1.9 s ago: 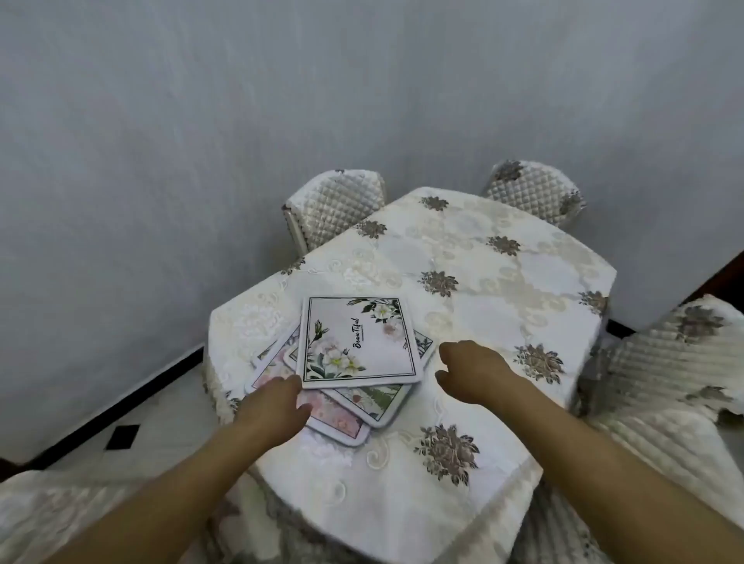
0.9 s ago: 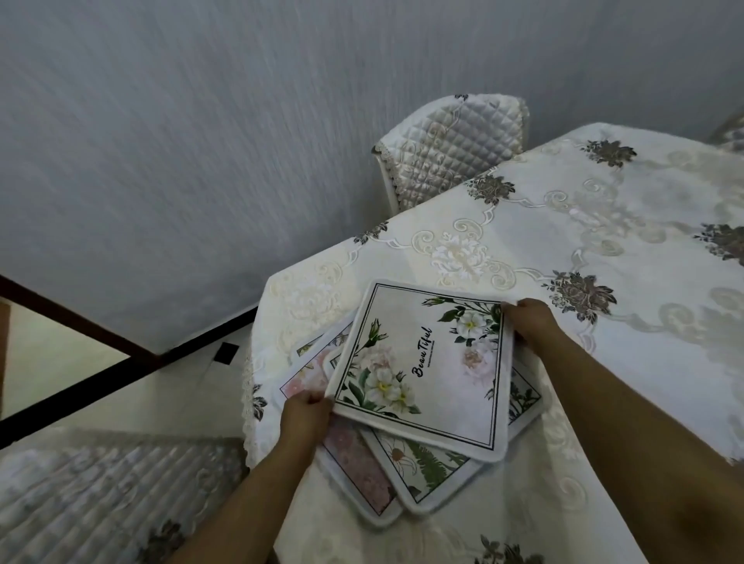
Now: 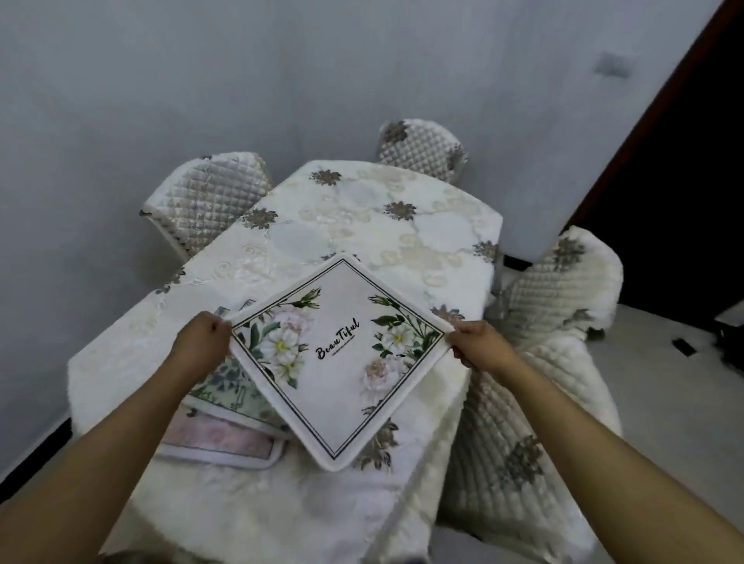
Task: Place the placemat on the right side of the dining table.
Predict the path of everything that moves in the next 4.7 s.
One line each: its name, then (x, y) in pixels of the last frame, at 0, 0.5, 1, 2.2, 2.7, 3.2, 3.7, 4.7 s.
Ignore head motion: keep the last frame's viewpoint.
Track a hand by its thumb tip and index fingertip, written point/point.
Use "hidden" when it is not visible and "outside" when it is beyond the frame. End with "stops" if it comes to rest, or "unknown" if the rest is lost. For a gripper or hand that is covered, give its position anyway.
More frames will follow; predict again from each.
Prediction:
white floral placemat with script lettering: (338, 351) (506, 374) (550, 331) (510, 222) (463, 233) (450, 246) (449, 248) (444, 247)
left hand: (226, 324)/(222, 344) (394, 373)/(396, 401) (469, 354)/(475, 376) (454, 218)/(458, 227) (410, 227)/(411, 232) (397, 244)/(395, 247) (416, 264)/(407, 260) (552, 293)/(535, 303)
right hand: (449, 338)/(458, 346) (619, 334)/(637, 349) (622, 277)/(639, 288) (554, 204)/(560, 206) (503, 223)/(513, 224) (490, 234)/(500, 236) (496, 235)/(494, 234) (539, 228)/(530, 225)

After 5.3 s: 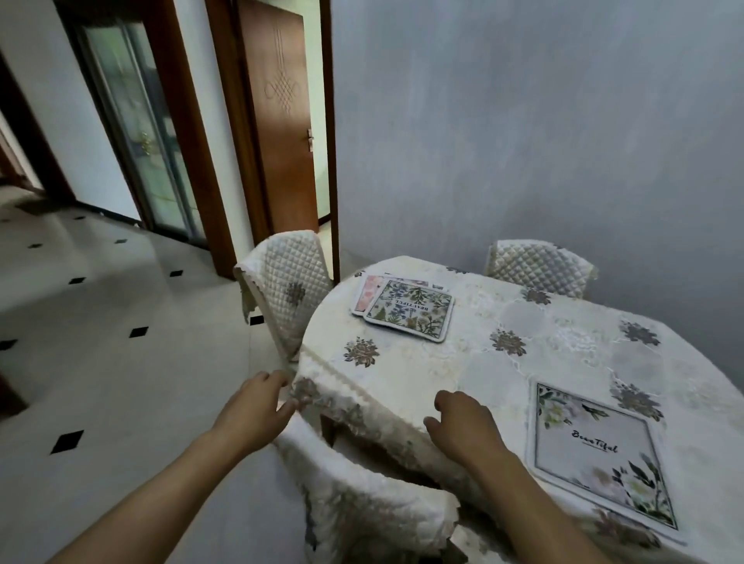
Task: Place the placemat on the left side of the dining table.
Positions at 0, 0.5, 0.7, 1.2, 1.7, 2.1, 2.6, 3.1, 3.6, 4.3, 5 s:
left hand: (297, 396)/(287, 379) (268, 323)/(267, 315) (276, 296)/(278, 287) (226, 263)/(228, 258) (213, 227)/(214, 225) (233, 209)/(233, 207) (272, 191)/(276, 191) (329, 191)/(334, 192) (380, 197)/(384, 199) (421, 234)/(428, 238) (452, 302)/(457, 306)
right hand: (428, 415)/(439, 414) (349, 364)/(364, 365) (345, 328)/(357, 330) (283, 271)/(294, 273) (253, 237)/(259, 237) (268, 215)/(277, 215) (291, 206)/(298, 205) (334, 204)/(343, 206) (370, 211)/(376, 215) (384, 251)/(379, 254) (391, 282)/(390, 285)

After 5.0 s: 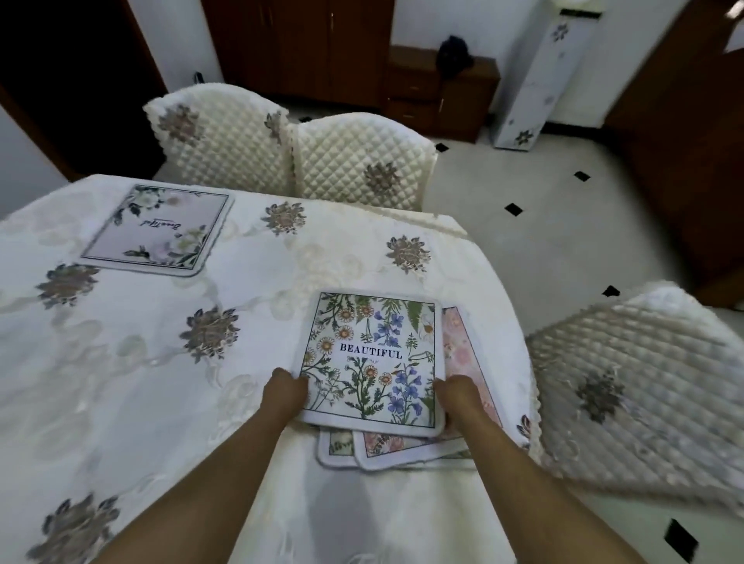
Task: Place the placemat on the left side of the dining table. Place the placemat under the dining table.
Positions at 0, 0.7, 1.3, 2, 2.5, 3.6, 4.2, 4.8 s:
wildflower placemat printed BEAUTIFUL: (372, 359) (215, 407) (110, 434) (136, 456) (154, 422) stops
pink floral placemat: (463, 361) (463, 361) (463, 361) (463, 361) (463, 361) (463, 361) (414, 381) (414, 382)
left hand: (303, 380)/(293, 387) (74, 456)/(68, 475) outside (5, 498)/(8, 498) (29, 500)/(27, 471) (354, 385)/(344, 360) (368, 333)/(369, 321) (371, 320)/(371, 317)
right hand: (436, 383)/(437, 392) (304, 437)/(313, 464) (177, 480)/(169, 509) (196, 507)/(204, 516) (241, 546)/(258, 546) (484, 475)/(494, 491) (465, 443)/(469, 449) (448, 437)/(449, 435)

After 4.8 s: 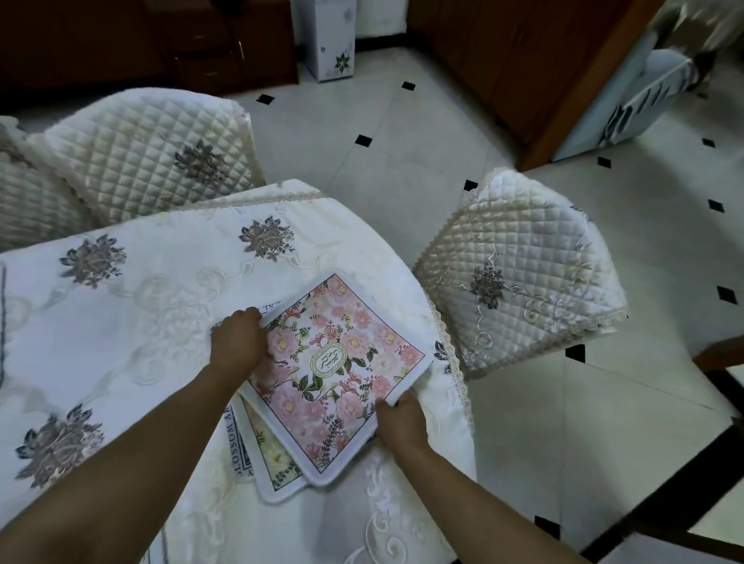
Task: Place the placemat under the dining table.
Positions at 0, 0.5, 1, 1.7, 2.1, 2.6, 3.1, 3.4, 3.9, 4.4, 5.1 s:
pink floral placemat: (331, 366) (368, 378) (586, 313) (636, 194) (594, 149) (546, 107) (472, 49) (395, 44) (283, 79) (186, 147) (210, 260)
left hand: (254, 333)/(253, 331) (286, 370)/(283, 377) (536, 323)/(530, 338) (600, 187)/(598, 195) (573, 143)/(574, 152) (547, 111)/(552, 119) (459, 45)/(462, 53) (399, 40)/(402, 50) (326, 77)/(344, 76) (254, 129)/(272, 121) (255, 204)/(260, 197)
right hand: (379, 404)/(380, 401) (449, 387)/(445, 395) (684, 308)/(679, 308) (718, 191)/(714, 196) (651, 136)/(649, 141) (582, 77)/(580, 80) (506, 21)/(508, 27) (417, 12)/(418, 16) (266, 22)/(262, 27) (120, 84)/(120, 92) (123, 260)/(126, 264)

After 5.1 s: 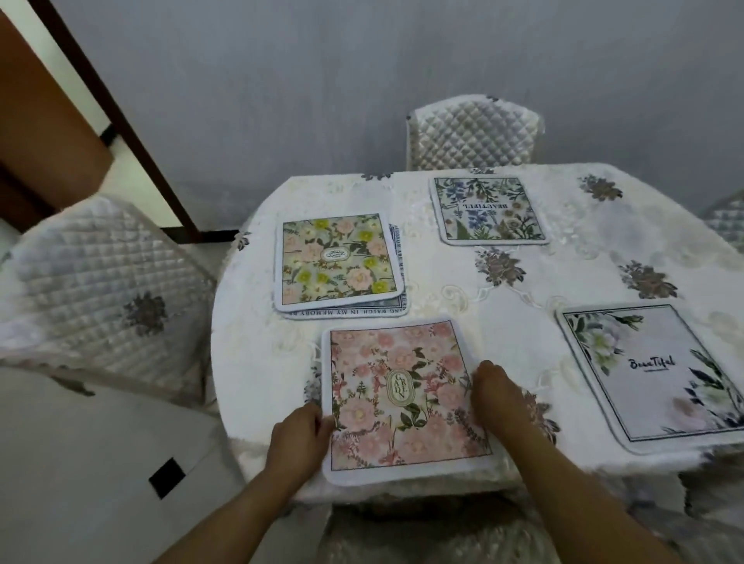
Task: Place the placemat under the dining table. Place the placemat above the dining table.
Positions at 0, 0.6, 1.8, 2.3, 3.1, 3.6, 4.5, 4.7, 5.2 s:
pink floral placemat: (402, 394) (400, 395) (416, 401) stops
green placemat with yellow and pink flowers: (337, 258) (337, 258) (337, 258) (337, 258) (333, 255) (278, 313) (274, 308) (293, 289) (357, 328)
left hand: (330, 413)/(320, 428) (337, 429)/(325, 423) (128, 336)/(132, 329) (221, 285)/(211, 284) (282, 266)/(279, 275) (234, 256)/(245, 258) (211, 269)/(210, 276) (232, 237)/(222, 243) (297, 250)/(289, 257)
right hand: (483, 387)/(480, 383) (463, 405)/(462, 397) (281, 340)/(294, 332) (320, 299)/(332, 291) (330, 284)/(341, 285) (322, 266)/(333, 265) (324, 295)/(327, 303) (335, 291)/(333, 297) (401, 368)/(390, 376)

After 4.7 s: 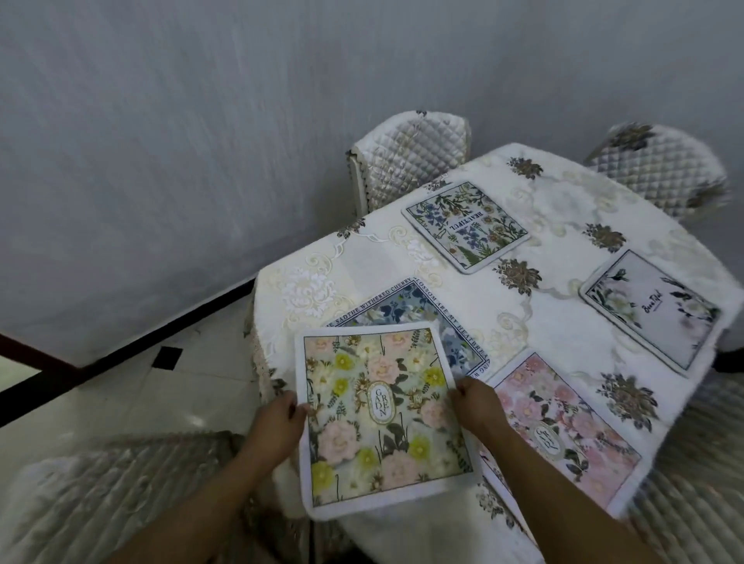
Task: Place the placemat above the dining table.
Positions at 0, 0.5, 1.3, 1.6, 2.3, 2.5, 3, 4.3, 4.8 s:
green placemat with yellow and pink flowers: (382, 408) (515, 425) outside outside outside outside outside (650, 156) (586, 198)
left hand: (309, 403)/(304, 418) (445, 389)/(433, 399) outside outside outside outside outside (695, 174)/(700, 184) (633, 215)/(642, 213)
right hand: (454, 392)/(451, 397) (628, 450)/(630, 466) outside outside outside outside outside (649, 110)/(662, 108) (559, 167)/(562, 165)

